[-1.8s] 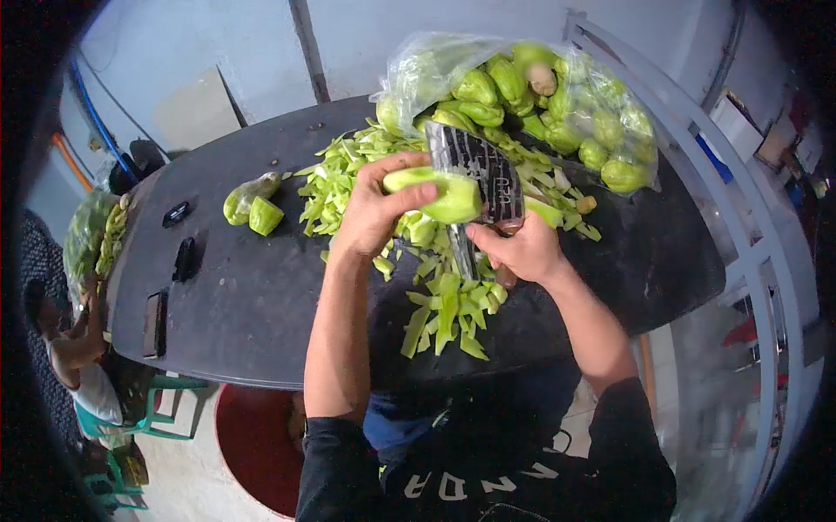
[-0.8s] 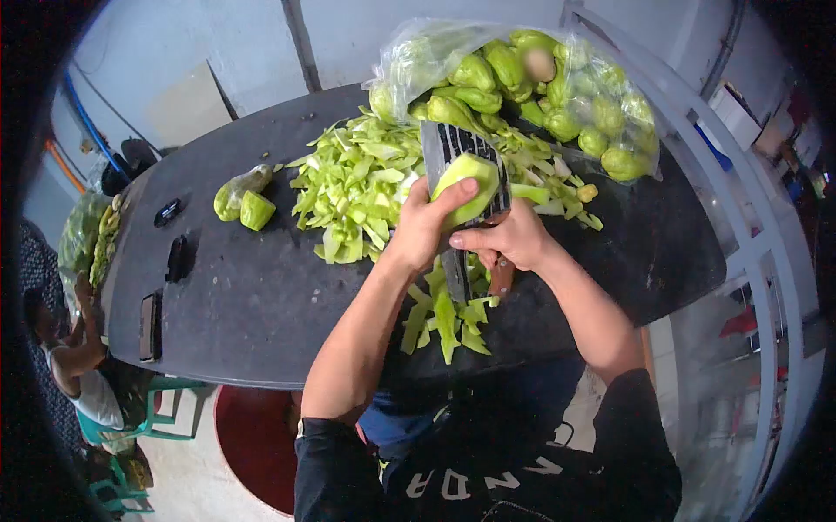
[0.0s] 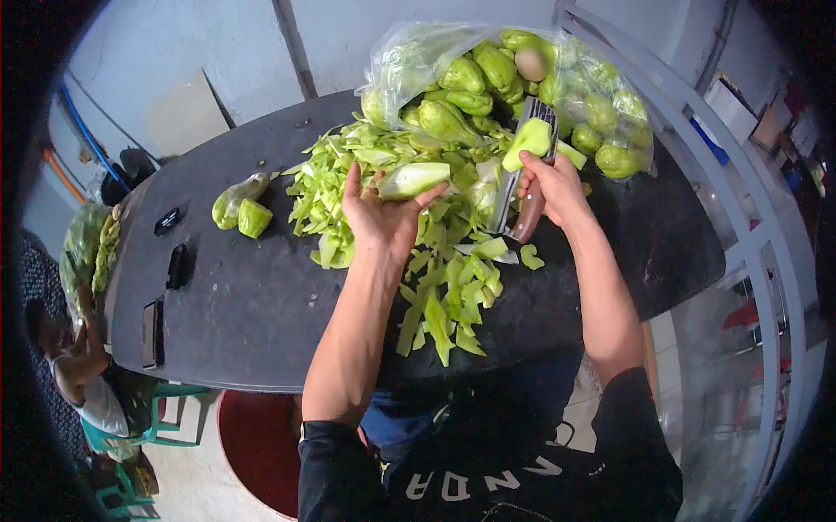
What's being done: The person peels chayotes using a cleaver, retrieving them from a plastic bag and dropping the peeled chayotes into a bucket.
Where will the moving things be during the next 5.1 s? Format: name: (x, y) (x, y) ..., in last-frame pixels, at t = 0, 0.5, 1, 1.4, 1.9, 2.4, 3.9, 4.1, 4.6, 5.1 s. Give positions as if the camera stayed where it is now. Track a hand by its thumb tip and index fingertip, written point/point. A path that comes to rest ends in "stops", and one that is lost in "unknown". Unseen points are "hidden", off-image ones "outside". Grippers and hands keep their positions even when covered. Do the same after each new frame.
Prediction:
cleaver with wooden handle: (522, 172) (515, 154) (457, 206) (459, 202) (461, 199) (474, 172) (393, 243) stops
peeled chayote half: (413, 180) (390, 172) (379, 176) (383, 175) (408, 187) (381, 177) (360, 191) (360, 192) (366, 187) (368, 183)
peeled chayote half: (528, 142) (519, 148) (510, 154) stops
left hand: (354, 164)/(392, 155) (356, 171)/(391, 149) (343, 158)/(381, 132) (344, 155)/(386, 138) (370, 165)/(408, 150) (334, 162)/(376, 141) (304, 198)/(350, 164) (303, 200)/(351, 167) (310, 198)/(357, 162) (309, 182)/(375, 163)
right hand: (521, 152)/(527, 163) (529, 145)/(534, 183) (468, 194)/(487, 222) (472, 196)/(483, 220) (471, 192)/(483, 214) (481, 192)/(493, 205) (445, 283)/(435, 254) (442, 286)/(434, 256) (441, 286)/(433, 248) (439, 281)/(434, 245)

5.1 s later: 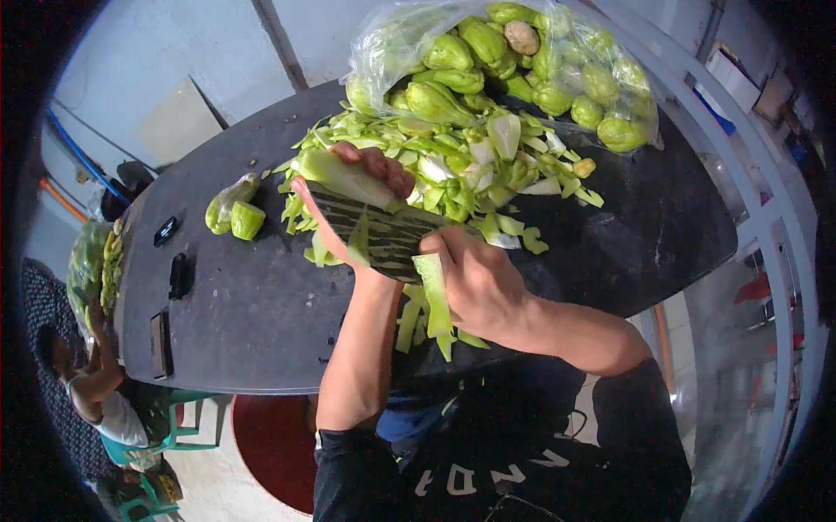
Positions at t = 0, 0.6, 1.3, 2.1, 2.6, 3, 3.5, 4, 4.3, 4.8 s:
cleaver with wooden handle: (379, 234) (382, 222) (404, 186) (433, 185) (454, 157) (444, 177) (454, 170) (460, 168) (493, 129) (490, 124)
peeled chayote half: (345, 179) (351, 177) (366, 164) (364, 164) (361, 162) (357, 162) (377, 168) (379, 181) (310, 196) (286, 427)
left hand: (283, 185)/(350, 157) (293, 178)/(360, 147) (395, 178)/(373, 116) (389, 191)/(385, 132) (396, 166)/(374, 130) (378, 149)/(376, 148) (330, 141)/(392, 150) (335, 138)/(406, 135) (278, 180)/(316, 168) (296, 429)/(296, 421)
right hand: (431, 277)/(423, 239) (433, 277)/(427, 240) (441, 225)/(449, 222) (459, 213)/(477, 213) (471, 187)/(492, 185) (460, 207)/(471, 200) (465, 192)/(476, 187) (469, 188)/(485, 190) (501, 160)/(513, 160) (533, 158)/(522, 95)

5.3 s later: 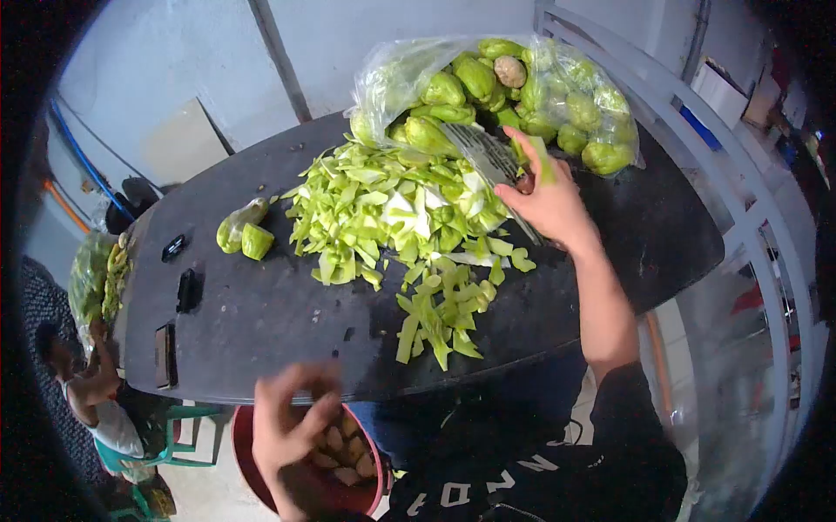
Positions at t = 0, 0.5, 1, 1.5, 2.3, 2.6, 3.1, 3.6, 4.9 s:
cleaver with wooden handle: (490, 162) (524, 145) (555, 138) (560, 144) (459, 208) (455, 207) (460, 206) (452, 205) (391, 230)
peeled chayote half: (494, 163) (494, 163) (494, 163) (461, 168) (385, 183) (385, 187) (389, 190) (406, 203) (355, 199)
left hand: (342, 403)/(337, 374) (542, 160)/(532, 148) (417, 133)/(409, 114) (503, 168)/(500, 150) (353, 160)/(392, 146) (354, 160)/(397, 152) (354, 165)/(390, 159) (365, 182)/(403, 168) (305, 208)/(343, 173)
right hand: (504, 188)/(510, 128) (542, 175)/(527, 115) (564, 166)/(574, 124) (557, 156)/(566, 154) (465, 208)/(482, 220) (466, 208)/(484, 221) (469, 208)/(489, 225) (457, 215)/(476, 226) (429, 262)/(430, 249)

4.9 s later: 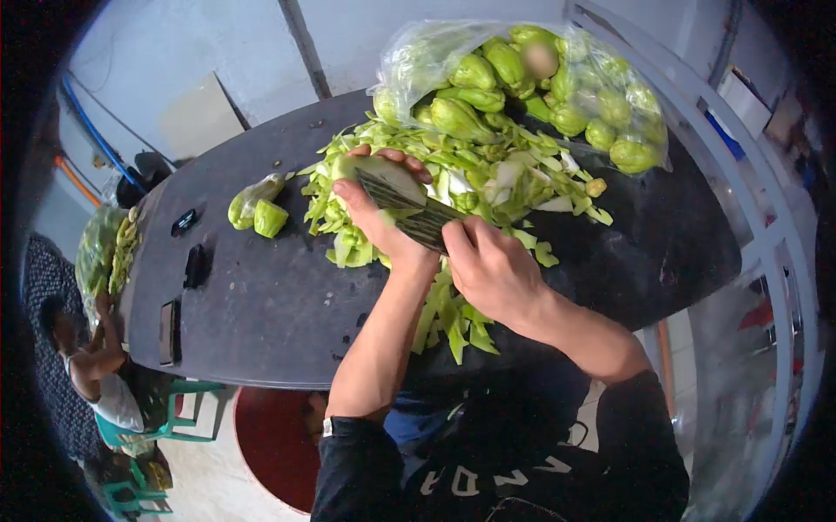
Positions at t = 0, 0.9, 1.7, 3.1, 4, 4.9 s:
cleaver with wooden handle: (415, 215) (527, 133) (540, 138) (572, 118) (552, 116) (446, 236)
peeled chayote half: (379, 180) (371, 204) hidden hidden hidden hidden
whole green chayote: (473, 73) (473, 73) (473, 73) (474, 75) (461, 101) (415, 193)
left hand: (325, 187)/(367, 151) (339, 183)/(370, 176) (367, 443)/(377, 441) (460, 83)/(476, 59) (446, 114)/(462, 78) (431, 208)/(409, 173)
right hand: (454, 252)/(456, 238) (536, 161)/(547, 164) (562, 173)/(565, 162) (578, 162)/(584, 122) (554, 160)/(577, 119) (467, 239)/(433, 224)

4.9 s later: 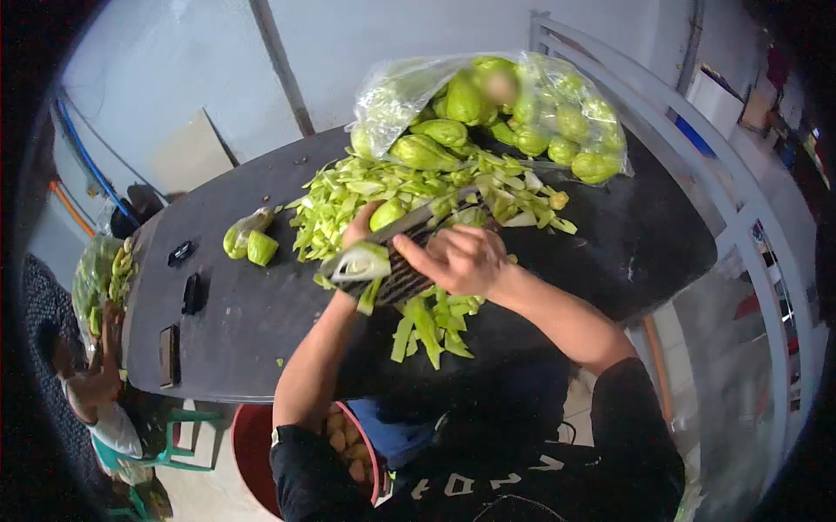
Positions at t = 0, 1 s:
cleaver with wooden handle: (411, 251) (422, 193)
left hand: (403, 231)/(382, 201) (367, 203)/(393, 206)
right hand: (431, 252)/(398, 241) (461, 212)/(438, 177)

